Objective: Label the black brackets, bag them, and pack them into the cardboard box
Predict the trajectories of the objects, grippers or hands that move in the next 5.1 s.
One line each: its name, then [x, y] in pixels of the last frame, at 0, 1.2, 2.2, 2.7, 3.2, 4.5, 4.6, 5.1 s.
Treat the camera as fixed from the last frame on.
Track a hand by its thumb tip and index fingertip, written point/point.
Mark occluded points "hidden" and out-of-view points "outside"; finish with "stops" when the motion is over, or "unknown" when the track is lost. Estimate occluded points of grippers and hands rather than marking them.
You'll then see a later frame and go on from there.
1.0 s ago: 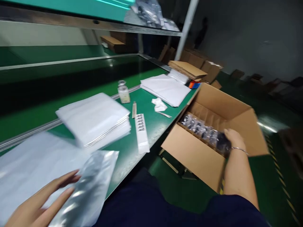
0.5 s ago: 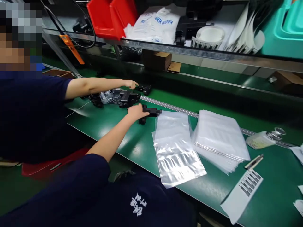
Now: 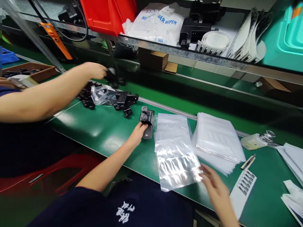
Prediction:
black bracket: [147, 121] [177, 163] [193, 175] [184, 172] [180, 163] [178, 156] [178, 156] [177, 153]
left hand: [149, 122]/[149, 121] [174, 146]/[172, 153] [181, 176]/[187, 161] [177, 174]/[175, 156] [176, 159]/[171, 149] [169, 146]/[170, 144] [170, 147]/[171, 143] [169, 142]/[170, 141]

